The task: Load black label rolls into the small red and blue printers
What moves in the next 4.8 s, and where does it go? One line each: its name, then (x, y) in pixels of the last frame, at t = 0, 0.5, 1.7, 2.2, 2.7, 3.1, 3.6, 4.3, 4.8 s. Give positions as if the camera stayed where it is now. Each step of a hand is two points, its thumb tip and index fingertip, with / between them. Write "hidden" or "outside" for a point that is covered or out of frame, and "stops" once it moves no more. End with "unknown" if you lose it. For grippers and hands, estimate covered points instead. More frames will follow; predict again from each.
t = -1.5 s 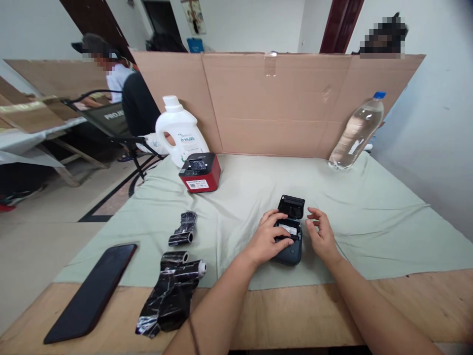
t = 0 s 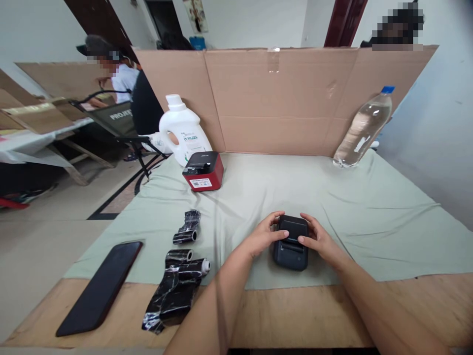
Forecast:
small dark blue printer: (291, 243) (290, 238) (359, 182) (352, 182) stops
red printer with black lid: (204, 172) (204, 172) (204, 172) (201, 173) (214, 172) (269, 193) (289, 211) stops
left hand: (290, 233)/(286, 213) (287, 230)/(280, 210) (282, 222)/(279, 224) unknown
right hand: (299, 235)/(299, 213) (301, 231)/(299, 213) (323, 162)/(329, 161) (173, 176)/(198, 161) (196, 165)/(215, 159) (261, 208)/(274, 187) (270, 234)/(287, 210) (286, 235)/(285, 221) (286, 235)/(287, 218)

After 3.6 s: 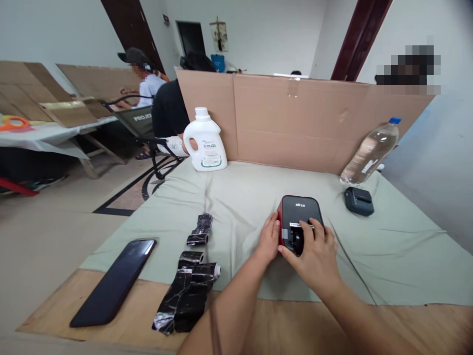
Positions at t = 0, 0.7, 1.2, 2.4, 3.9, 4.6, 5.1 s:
black label roll with white core: (205, 271) (205, 271) (205, 271) (205, 271) (205, 271) (202, 269) (295, 219)
black label roll with looped tail: hidden hidden hidden (300, 233) (156, 277) stops
left hand: (282, 221)/(281, 213) (284, 222)/(276, 204) (285, 223)/(277, 203) (281, 220)/(279, 212) unknown
right hand: (283, 243)/(301, 222) (299, 247)/(299, 232) (299, 246)/(302, 230) (308, 233)/(303, 224) (176, 257)/(182, 250) (206, 281)/(208, 270) (300, 223)/(298, 218)

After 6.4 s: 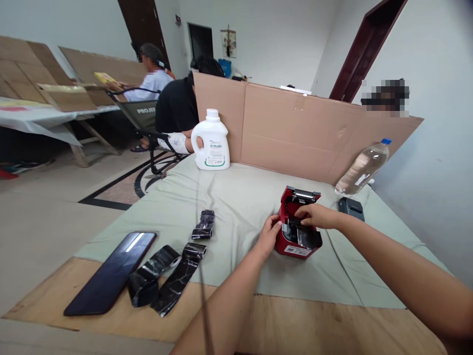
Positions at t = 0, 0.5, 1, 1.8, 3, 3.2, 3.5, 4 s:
right hand: (302, 224)/(294, 220) (313, 195)/(311, 195) (316, 220)/(310, 218) (319, 207)/(314, 201) (301, 227)/(292, 220) (302, 229)/(292, 224) (302, 228)/(294, 225) (301, 221)/(292, 218)

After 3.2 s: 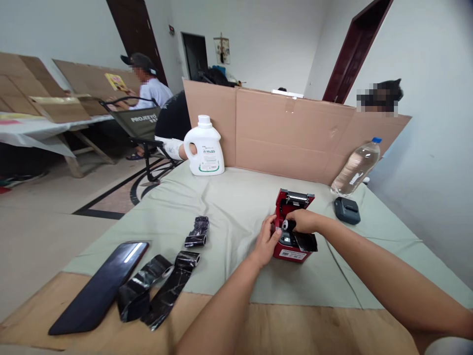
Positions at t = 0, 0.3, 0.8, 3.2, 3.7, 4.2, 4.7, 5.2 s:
small dark blue printer: (347, 210) (347, 210) (347, 210) (347, 210) (347, 210) (347, 210) (344, 208) (287, 233)
red printer with black lid: (293, 234) (294, 234) (295, 234) (284, 218) (248, 195) (225, 180) stops
left hand: (279, 229)/(276, 216) (279, 229)/(276, 215) (279, 229)/(278, 215) (251, 218)/(261, 209) (247, 222)/(252, 224) (249, 220)/(253, 224) (261, 222)/(261, 224) (281, 228)/(270, 214)
right hand: (297, 231)/(287, 227) (297, 230)/(289, 227) (295, 223)/(286, 220) (296, 222)/(292, 215) unknown

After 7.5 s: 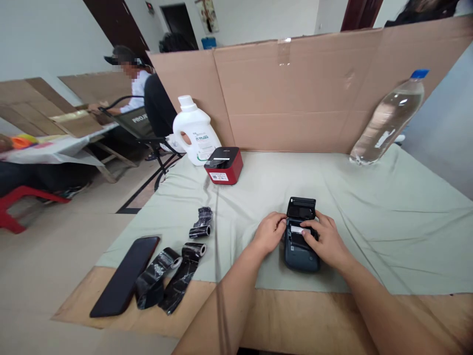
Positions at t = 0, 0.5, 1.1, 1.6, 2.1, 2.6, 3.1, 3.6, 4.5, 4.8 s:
small dark blue printer: (302, 245) (299, 249) (302, 252) (296, 256) (293, 250) (289, 249) (291, 252) stops
white roll with black label tail: (299, 231) (298, 236) (302, 237) (305, 236) (244, 250) (191, 275) stops
black label roll with short crinkled tail: (200, 230) (200, 230) (200, 230) (200, 230) (200, 230) (198, 231) (279, 242) (302, 235) stops
left hand: (284, 220)/(290, 219) (292, 230)/(296, 222) (298, 239)/(300, 233) (298, 234)/(300, 228) (293, 225)/(297, 219) (291, 224)/(296, 221) unknown
right hand: (304, 231)/(301, 225) (301, 234)/(303, 234) (300, 237)/(301, 237) (301, 236)/(303, 237) (237, 254)/(239, 248) (197, 247)/(191, 244) (279, 249)/(287, 245) (307, 235)/(315, 238) (304, 235)/(297, 225) (302, 235)/(292, 229)

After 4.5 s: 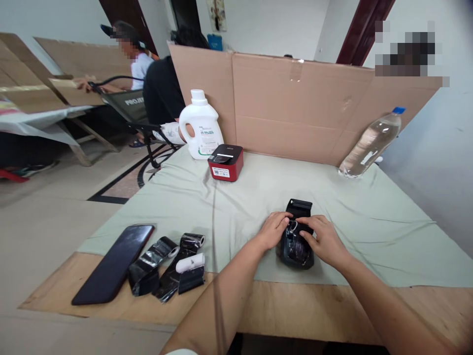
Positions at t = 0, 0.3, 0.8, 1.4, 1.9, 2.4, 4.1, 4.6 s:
small dark blue printer: (297, 244) (296, 243) (297, 241) (296, 245) (296, 242) (321, 208) (341, 189) (341, 189)
red printer with black lid: (225, 163) (225, 163) (225, 163) (225, 163) (225, 163) (225, 163) (225, 165) (280, 185)
left hand: (288, 218)/(293, 218) (289, 219)/(293, 220) (286, 216)/(286, 206) (292, 223)/(297, 223) (290, 216)/(294, 220) (284, 219)/(287, 220) unknown
right hand: (301, 232)/(295, 222) (298, 232)/(290, 226) (299, 257)/(295, 246) (293, 261)/(298, 232) (286, 257)/(298, 231) (317, 218)/(328, 201) (219, 172)/(220, 161) (282, 192)/(281, 178)

